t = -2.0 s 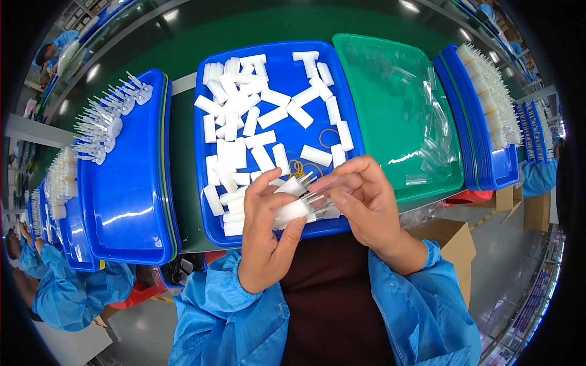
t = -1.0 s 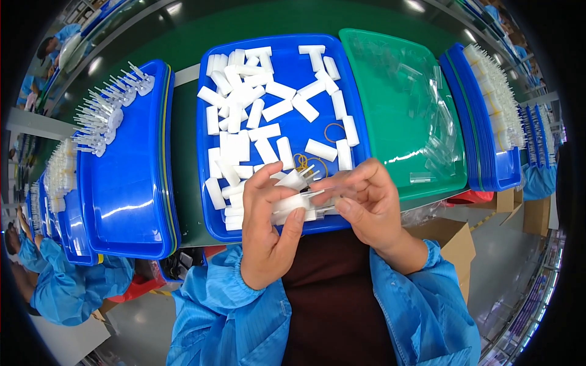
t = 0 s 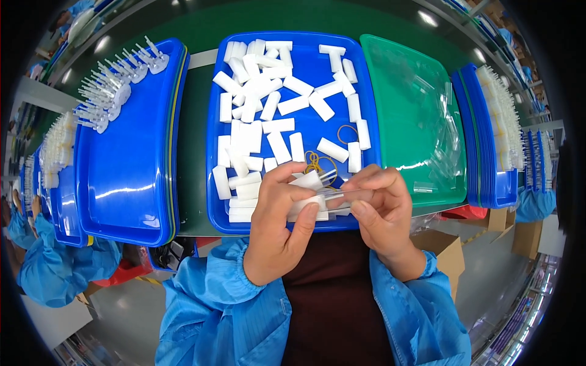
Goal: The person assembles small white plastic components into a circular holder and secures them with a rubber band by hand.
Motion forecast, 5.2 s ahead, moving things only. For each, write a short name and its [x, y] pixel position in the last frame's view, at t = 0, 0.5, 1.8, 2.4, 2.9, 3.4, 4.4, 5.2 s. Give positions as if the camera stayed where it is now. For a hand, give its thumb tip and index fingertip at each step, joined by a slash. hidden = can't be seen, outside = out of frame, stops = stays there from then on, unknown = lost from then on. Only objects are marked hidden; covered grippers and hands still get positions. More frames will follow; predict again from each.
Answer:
round holder filled with white pieces: [308, 199] [308, 197] [305, 214] [305, 205] [307, 196] stops
clear plastic sleeves: hidden hidden hidden hidden [368, 175] [350, 187] [345, 193] [344, 195]
left hand: [313, 207]/[311, 195] [313, 213]/[312, 195] [302, 228]/[306, 209] [307, 222]/[307, 201] [313, 215]/[313, 193] [313, 217]/[311, 194] [309, 205]/[309, 193] [315, 207]/[312, 195]
right hand: [351, 208]/[361, 183] [349, 203]/[355, 180] [366, 209]/[372, 195] [420, 143]/[425, 120] [368, 189]/[383, 148] [350, 196]/[363, 166] [345, 206]/[360, 183] [354, 201]/[367, 181]

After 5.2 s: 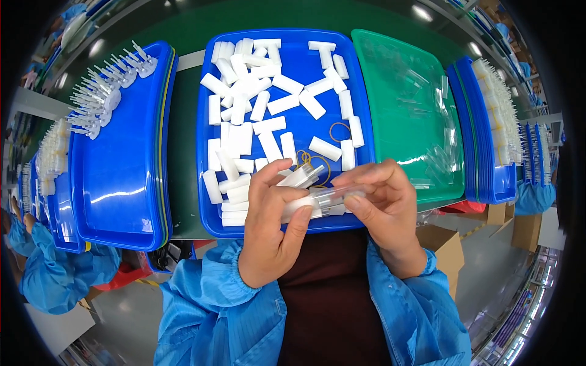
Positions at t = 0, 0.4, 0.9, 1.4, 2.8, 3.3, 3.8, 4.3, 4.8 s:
round holder filled with white pieces: [299, 197] [300, 196] [295, 203] [293, 204] [321, 204] [332, 214] [320, 249] [268, 220] [256, 215]
left hand: [308, 207]/[305, 195] [309, 209]/[306, 196] [290, 267]/[274, 176] [269, 283]/[265, 169] [318, 237]/[307, 172] [325, 240]/[305, 168] [331, 260]/[331, 214] [300, 232]/[282, 206] [295, 225]/[279, 203]
right hand: [347, 201]/[361, 180] [350, 204]/[361, 184] [340, 213]/[355, 189] [331, 212]/[341, 192] [335, 210]/[334, 179] [374, 220]/[343, 168] [397, 312]/[367, 230] [324, 163]/[322, 155] [340, 180]/[330, 172]

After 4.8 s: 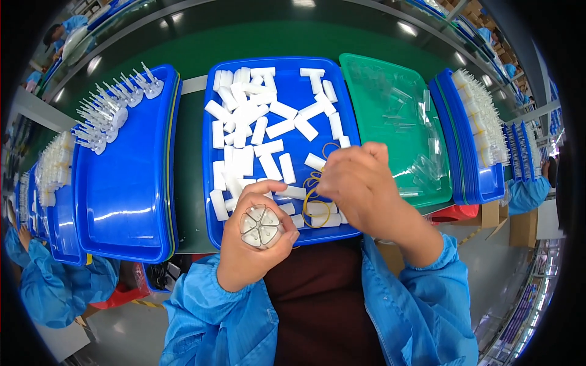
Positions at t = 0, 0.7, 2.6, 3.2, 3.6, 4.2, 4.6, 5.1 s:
round holder filled with white pieces: [260, 227] [284, 271] [318, 218] [317, 218] [312, 210] [297, 199] [306, 204] [303, 201]
yellow rubber band: [314, 183] [327, 231] [323, 213] [317, 218] [312, 209] [297, 191] [306, 200] [302, 193]
left hand: [296, 235]/[281, 215] [303, 303]/[305, 275] [320, 232]/[310, 174] [323, 229]/[287, 167] [291, 206]/[294, 166] [272, 191]/[292, 164] [290, 199]/[289, 163] [285, 201]/[305, 177]
right hand: [334, 192]/[325, 185] [333, 219]/[328, 207] [324, 232]/[315, 198] [325, 245]/[314, 192] [319, 240]/[302, 192] [299, 251]/[310, 173] [305, 236]/[317, 174] [306, 231]/[318, 167]

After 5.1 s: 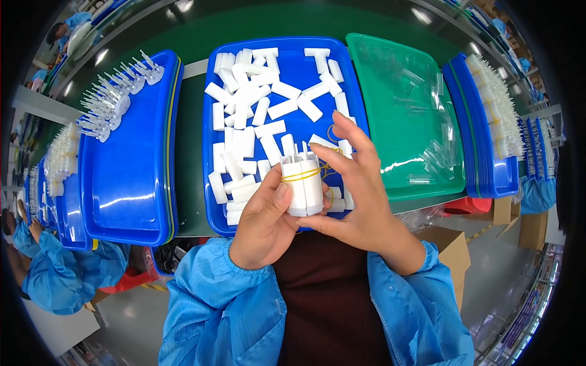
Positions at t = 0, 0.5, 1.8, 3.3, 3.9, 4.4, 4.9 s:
round holder filled with white pieces: [302, 184] [302, 188] [305, 198] [303, 192] [310, 194] [304, 194] [306, 190]
yellow rubber band: [301, 175] [302, 183] [305, 195] [303, 187] [310, 190] [303, 185] [305, 180]
left hand: [281, 183]/[306, 159] [300, 192]/[309, 160] [296, 194]/[310, 164] [292, 189]/[303, 154] [306, 194]/[290, 148] [279, 186]/[296, 150] [277, 181]/[297, 149]
right hand: [306, 216]/[316, 147] [306, 215]/[312, 159] [309, 214]/[312, 165] [308, 214]/[314, 164] [308, 214]/[310, 167] [304, 230]/[324, 142] [303, 223]/[319, 153]

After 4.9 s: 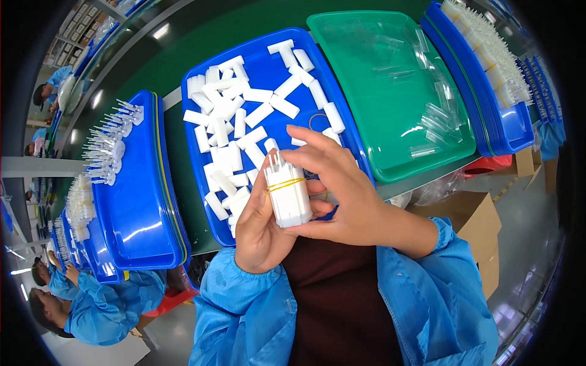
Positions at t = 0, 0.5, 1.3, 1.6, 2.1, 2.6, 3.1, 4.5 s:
round holder filled with white pieces: [289, 193] [288, 195] [292, 193] [310, 230] [537, 115] hidden hidden hidden
yellow rubber band: [287, 184] [286, 187] [291, 187] [300, 242] [536, 113] hidden hidden hidden
left hand: [259, 191]/[278, 153] [256, 188]/[284, 154] [273, 198]/[287, 155] [302, 248]/[270, 168] [237, 292]/[254, 221] [180, 289]/[186, 227] [142, 222]/[137, 196] [233, 228]/[218, 221]
right hand: [294, 226]/[288, 157] [296, 223]/[282, 167] [295, 217]/[288, 155] [327, 259]/[303, 187] [530, 121]/[546, 118] [521, 108]/[522, 101] [546, 123]/[548, 115] [273, 100]/[255, 96]

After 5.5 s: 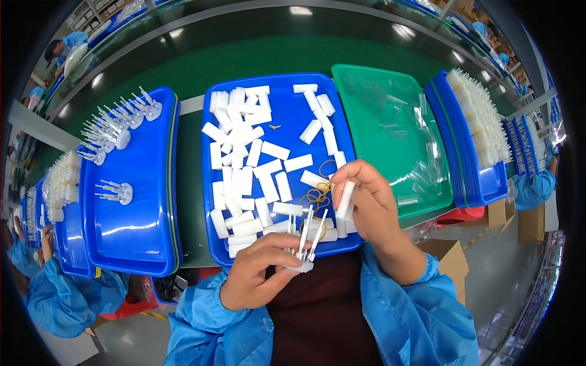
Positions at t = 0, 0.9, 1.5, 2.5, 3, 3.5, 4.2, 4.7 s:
round pronged holder: [301, 256] [293, 251] [271, 252] [283, 244] [282, 243] [272, 247] [267, 249] [276, 243]
white plastic pieces: [345, 201] [318, 215] [287, 237] [293, 232] [290, 238] hidden hidden hidden
white plastic pieces: hidden hidden hidden [295, 179] [287, 206] [283, 238] [273, 233] [290, 233]
white plastic pieces: hidden hidden hidden hidden hidden hidden [264, 162] [275, 186]
left hand: [296, 267]/[298, 262] [289, 263]/[281, 251] [271, 263]/[255, 252] [279, 262]/[285, 256] [277, 261]/[282, 254] [271, 257]/[270, 247] [266, 264]/[263, 253] [275, 264]/[284, 256]
right hand: [349, 195]/[332, 184] [329, 203]/[325, 193] [322, 192]/[314, 175] [301, 179]/[282, 165] [295, 199]/[287, 185] [296, 227]/[291, 221] [277, 169]/[267, 163] [283, 177]/[253, 171]

